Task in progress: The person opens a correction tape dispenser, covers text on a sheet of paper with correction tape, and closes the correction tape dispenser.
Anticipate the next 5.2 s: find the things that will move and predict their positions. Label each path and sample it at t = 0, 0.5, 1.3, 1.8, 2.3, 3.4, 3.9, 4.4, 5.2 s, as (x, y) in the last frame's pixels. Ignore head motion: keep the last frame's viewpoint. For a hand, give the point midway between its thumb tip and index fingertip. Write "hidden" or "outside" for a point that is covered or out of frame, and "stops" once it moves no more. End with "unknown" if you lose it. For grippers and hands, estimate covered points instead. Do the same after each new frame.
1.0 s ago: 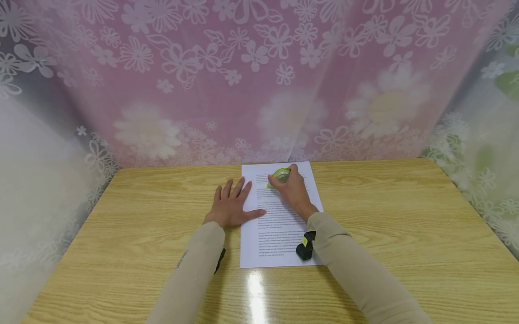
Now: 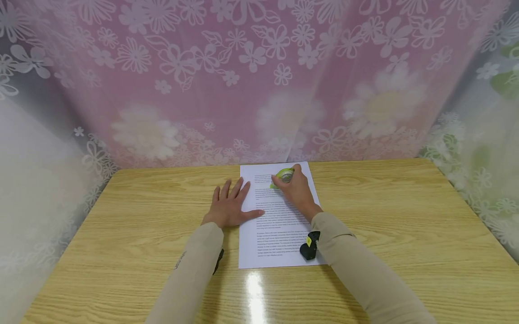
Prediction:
green correction tape dispenser: (284, 176) (287, 177) (289, 176) (291, 176) (293, 176) (297, 176) (300, 177) stops
right hand: (286, 173) (288, 174) (290, 174) (293, 173) (295, 174) (298, 173) stops

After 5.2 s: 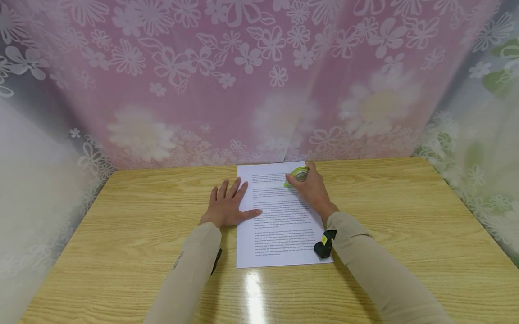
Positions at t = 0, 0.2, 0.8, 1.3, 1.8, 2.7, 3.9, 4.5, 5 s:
green correction tape dispenser: (298, 176) (299, 175) (301, 176) (302, 176) (303, 176) (308, 176) (313, 175) stops
right hand: (299, 171) (300, 172) (302, 173) (303, 173) (304, 173) (309, 172) (314, 172) stops

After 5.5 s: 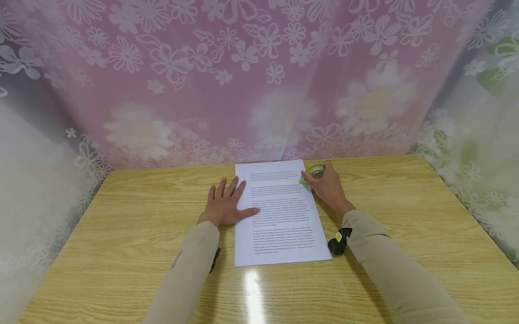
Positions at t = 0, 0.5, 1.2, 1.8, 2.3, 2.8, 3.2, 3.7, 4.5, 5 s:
green correction tape dispenser: (315, 173) (320, 173) (322, 171) (304, 171) (291, 170) (268, 176) (266, 177) stops
right hand: (315, 170) (322, 167) (327, 164) (308, 164) (293, 165) (268, 171) stops

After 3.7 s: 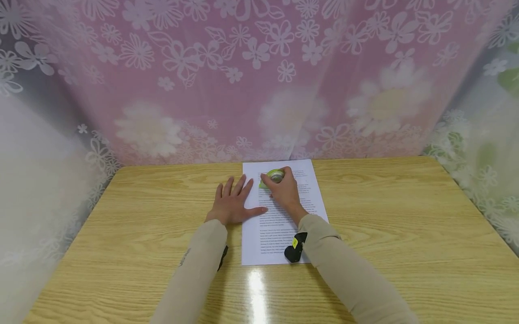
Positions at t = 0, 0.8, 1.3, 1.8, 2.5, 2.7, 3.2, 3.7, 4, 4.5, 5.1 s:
right hand: (275, 172) (274, 172) (273, 173) (274, 173) (276, 173) (277, 173) (280, 173) (281, 173) (283, 173) stops

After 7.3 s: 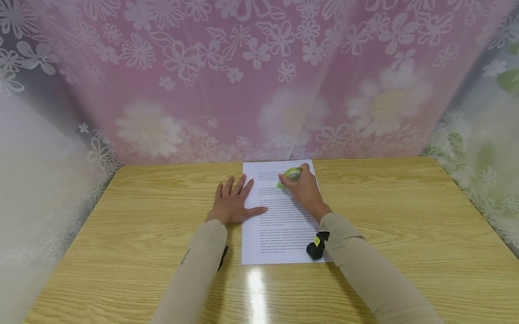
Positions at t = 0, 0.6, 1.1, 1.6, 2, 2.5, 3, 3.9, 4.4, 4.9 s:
green correction tape dispenser: (291, 176) (294, 175) (295, 175) (297, 176) (299, 176) (302, 175) (305, 175) (308, 175) (312, 175) (315, 175)
right hand: (293, 174) (295, 173) (296, 173) (298, 173) (301, 173) (303, 173) (306, 173) (309, 173) (313, 172) (316, 172)

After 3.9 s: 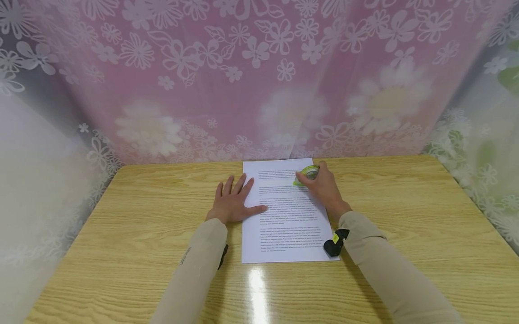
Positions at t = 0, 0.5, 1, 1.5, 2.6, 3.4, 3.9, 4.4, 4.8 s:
green correction tape dispenser: (308, 174) (312, 174) (315, 173) (318, 174) (322, 173) (323, 173) (326, 173) (330, 173) (331, 174)
right hand: (309, 171) (312, 171) (316, 170) (320, 170) (323, 170) (324, 170) (326, 170) (334, 167) (337, 168)

